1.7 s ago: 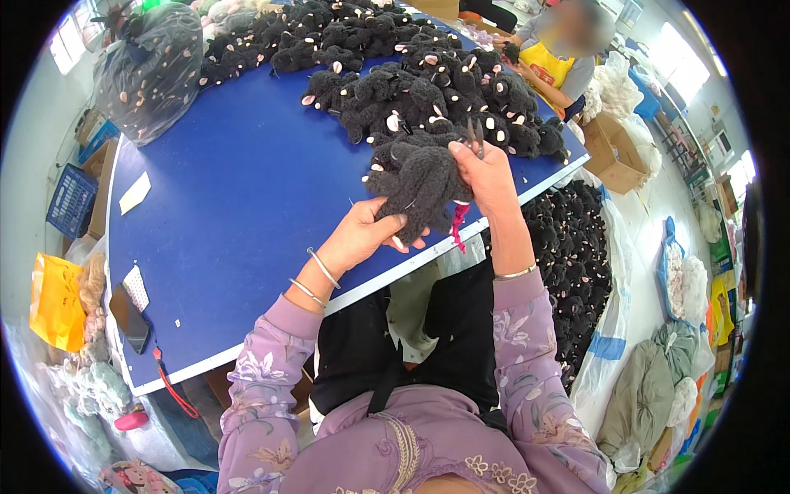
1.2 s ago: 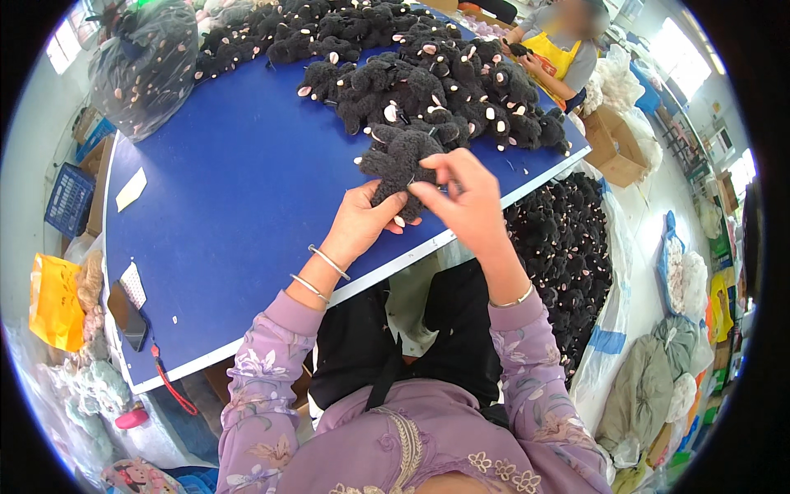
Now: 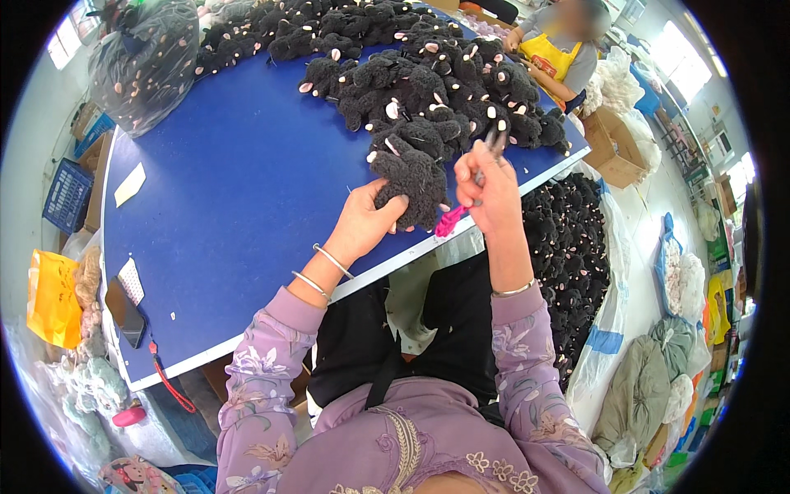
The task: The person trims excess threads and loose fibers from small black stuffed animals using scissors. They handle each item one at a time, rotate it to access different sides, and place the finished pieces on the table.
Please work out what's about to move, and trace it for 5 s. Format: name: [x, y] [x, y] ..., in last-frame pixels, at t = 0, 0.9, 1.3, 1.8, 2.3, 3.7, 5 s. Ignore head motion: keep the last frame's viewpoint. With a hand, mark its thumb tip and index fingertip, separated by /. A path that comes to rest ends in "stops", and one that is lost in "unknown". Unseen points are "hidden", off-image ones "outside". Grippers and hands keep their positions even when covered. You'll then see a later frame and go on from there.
thread snips with pink cord: [491, 151] [498, 183] [465, 167] [469, 154] [484, 163] [446, 205] [434, 181]
black plush animal: [411, 183] [412, 185] [424, 188] [431, 197] [444, 187] [409, 173] [400, 192]
left hand: [405, 199]/[407, 204] [389, 186]/[406, 200] [388, 191]/[412, 218] [408, 204]/[414, 215] [410, 204]/[413, 212] [399, 180]/[395, 173] [401, 193]/[402, 182]
right hand: [477, 147]/[467, 163] [482, 159]/[483, 170] [442, 183]/[439, 168] [457, 160]/[450, 163] [465, 177]/[460, 164] [425, 215]/[437, 214] [428, 188]/[443, 200]

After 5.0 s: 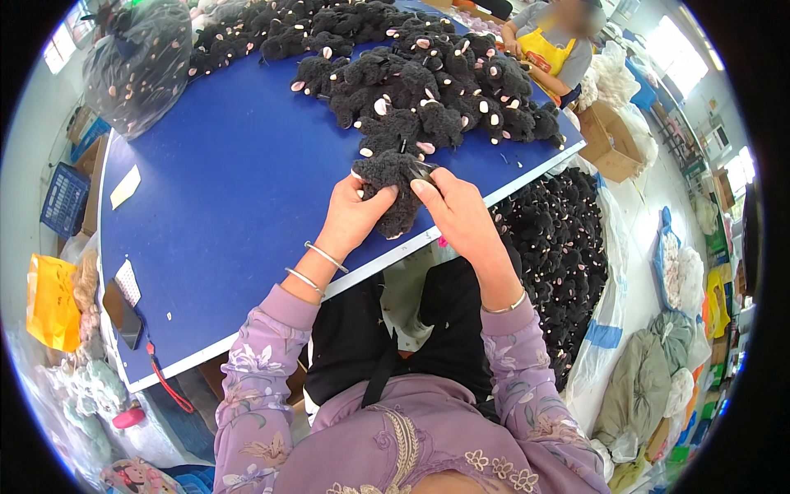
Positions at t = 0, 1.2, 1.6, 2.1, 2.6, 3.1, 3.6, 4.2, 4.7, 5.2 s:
thread snips with pink cord: [426, 175] [467, 154] [490, 139] [453, 146] [414, 194] [611, 190] [418, 143] [456, 153] [468, 165] [451, 177]
black plush animal: [393, 188] [420, 180] [395, 160] [384, 162] [366, 154] [621, 116] hidden hidden hidden hidden
black plush animal: [393, 132] [393, 132] [393, 132] [393, 132] [393, 132] [393, 132] [383, 135] [392, 153] [380, 151] [382, 154]
left hand: [394, 188]/[395, 178] [411, 204]/[401, 166] [390, 194]/[402, 189] [380, 181]/[387, 189] [372, 173]/[386, 189] [375, 166]/[385, 192] [366, 165]/[372, 177] [384, 169]/[386, 174] [383, 173]/[384, 192] [384, 182]/[387, 197]
right hand: [420, 182]/[436, 195] [441, 154]/[445, 157] [483, 125]/[471, 144] [431, 136]/[425, 147] [384, 194]/[399, 178] [635, 179]/[622, 168] [413, 153]/[418, 144] [432, 170]/[432, 155] [447, 163]/[444, 164] [429, 181]/[434, 179]

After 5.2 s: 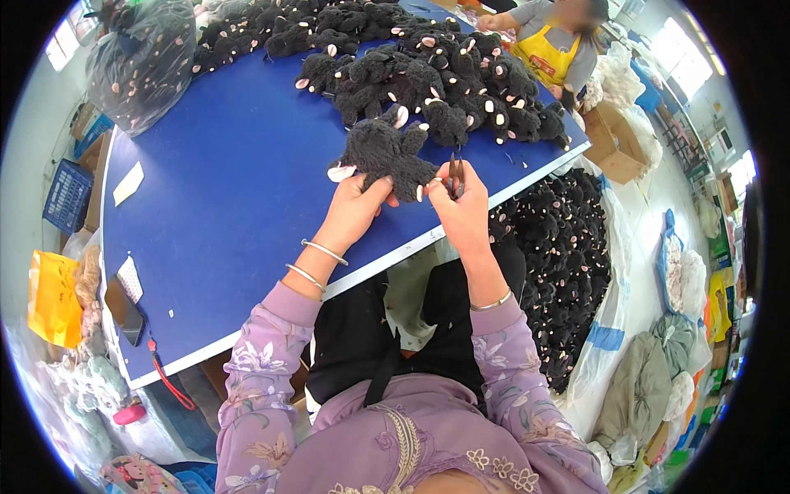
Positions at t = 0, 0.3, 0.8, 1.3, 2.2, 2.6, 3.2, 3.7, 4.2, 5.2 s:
thread snips with pink cord: [456, 177] [547, 179] [457, 130] [457, 172] [447, 201] [455, 193] [463, 165] [468, 186] [472, 202] [440, 104]
black plush animal: [386, 153] [509, 132] hidden hidden hidden hidden hidden hidden hidden hidden
black plush animal: [447, 122] [447, 122] [441, 125] [408, 163] [368, 164] [370, 157] [405, 193] [395, 179] [410, 197] hidden
left hand: [388, 181]/[391, 196] [405, 195]/[402, 194] [392, 185]/[394, 189] [363, 154]/[390, 157] [375, 163]/[375, 165] [385, 170]/[377, 160] [404, 192]/[405, 190] [368, 179]/[376, 178] [392, 202]/[391, 191] [395, 187]/[397, 187]
right hand: [433, 180]/[439, 179] [551, 158]/[546, 158] [443, 139]/[451, 121] [424, 177]/[428, 163] [411, 199]/[432, 188] [431, 191]/[432, 190] [441, 167]/[434, 167] [442, 185]/[439, 183] [453, 205]/[454, 199] [439, 109]/[434, 101]

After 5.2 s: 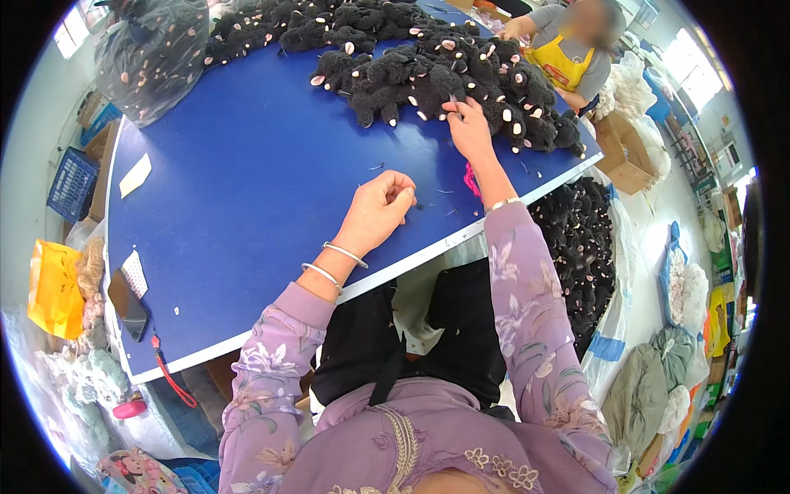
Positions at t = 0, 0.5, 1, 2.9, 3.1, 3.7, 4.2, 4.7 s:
thread snips with pink cord: [457, 107] [460, 105] [500, 162] [479, 179] [482, 165] [493, 172] [473, 183] [493, 184]
black plush animal: [439, 91] [435, 96] [432, 167] [430, 200] [441, 207] [421, 170] [419, 174] [442, 173]
left hand: [410, 192]/[412, 191] [410, 188]/[411, 191] [407, 176]/[413, 176] [430, 224]/[435, 217] [436, 236]/[443, 232] [416, 199]/[421, 198] [405, 175]/[404, 179] [395, 165]/[398, 169]
right hand: [455, 113]/[450, 104] [451, 105]/[446, 104] [475, 163]/[466, 176] [463, 182]/[447, 175] [462, 164]/[449, 167] [489, 153]/[470, 164] [443, 180]/[443, 172] [467, 182]/[464, 175]

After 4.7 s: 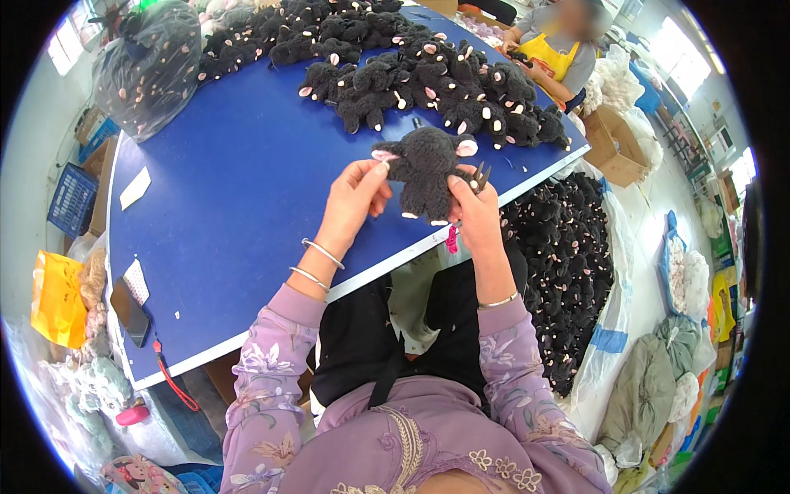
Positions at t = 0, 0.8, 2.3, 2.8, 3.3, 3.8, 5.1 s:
thread snips with pink cord: [478, 179] [477, 179] [409, 106] [401, 113] [395, 124] [396, 126] [417, 103]
black plush animal: [363, 109] [363, 109] [368, 128] [358, 109] [346, 117] [353, 113] [360, 124]
left hand: [381, 166]/[385, 170] [375, 173]/[388, 167] [352, 119]/[367, 130] [347, 105]/[362, 109] [321, 94]/[345, 101] [324, 91]/[351, 100] [341, 114]/[341, 124]
right hand: [452, 179]/[449, 172] [460, 176]/[456, 173] [407, 97]/[387, 107] [380, 123]/[379, 122] [374, 139]/[381, 142] [376, 134]/[381, 138] [414, 79]/[397, 96]

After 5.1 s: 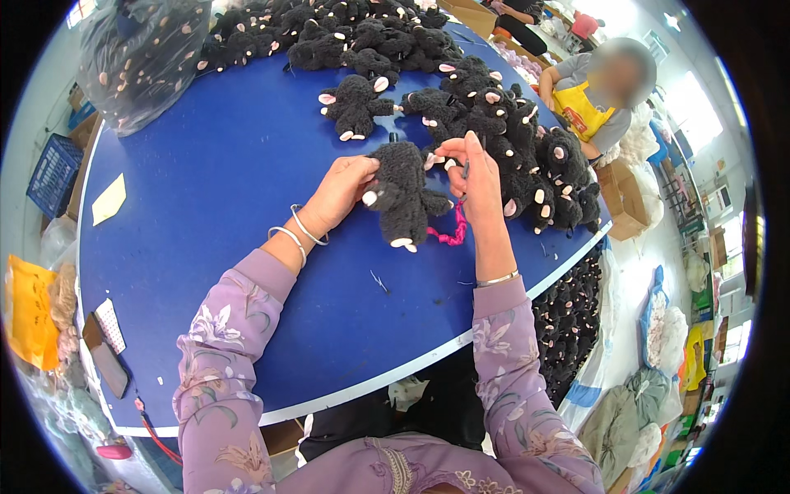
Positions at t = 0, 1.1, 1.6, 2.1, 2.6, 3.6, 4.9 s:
thread snips with pink cord: [467, 167] [458, 156] [460, 159] [432, 179] [441, 164] [438, 166] [504, 162]
black plush animal: [401, 191] [403, 179] [402, 176] [400, 187] [379, 148] [392, 146] [490, 123]
left hand: [374, 163]/[371, 178] [388, 162]/[398, 166] [377, 155]/[392, 175] [401, 178]/[394, 190] [353, 137]/[378, 154] [394, 167]/[397, 170] [405, 188]/[397, 138]
right hand: [470, 136]/[444, 151] [428, 160]/[425, 157] [431, 159]/[431, 156] [398, 177]/[400, 168] [425, 157]/[416, 159] [409, 161]/[408, 163] [483, 147]/[476, 146]

